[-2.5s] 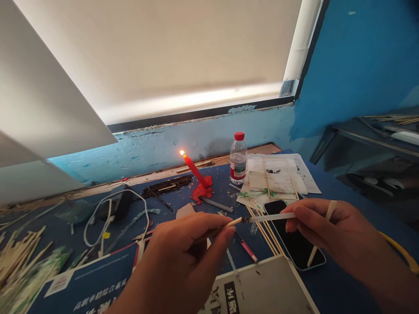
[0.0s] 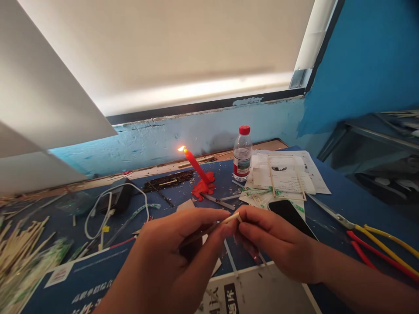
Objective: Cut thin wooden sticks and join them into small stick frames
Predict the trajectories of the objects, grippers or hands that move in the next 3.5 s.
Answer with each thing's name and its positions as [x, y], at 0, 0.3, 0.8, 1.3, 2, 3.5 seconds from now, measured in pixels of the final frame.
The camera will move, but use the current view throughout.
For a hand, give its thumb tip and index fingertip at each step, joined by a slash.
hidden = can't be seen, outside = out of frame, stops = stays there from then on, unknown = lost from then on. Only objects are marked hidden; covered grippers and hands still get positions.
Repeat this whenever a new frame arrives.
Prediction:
short wooden stick: [228, 220] [227, 219] [230, 224] [230, 225] [230, 224] [233, 227]
thin wooden stick: [254, 245] [246, 240] [252, 247] [251, 248] [252, 249] [248, 249]
left hand: [229, 230]/[234, 221] [226, 232]/[229, 226] [227, 231]/[234, 226] [229, 232]/[234, 232] [226, 233]/[232, 220] [232, 235]/[245, 228]
right hand: [239, 224]/[235, 240] [238, 238]/[224, 242] [240, 228]/[228, 236] [240, 233]/[227, 241] [241, 234]/[227, 239] [243, 240]/[232, 236]

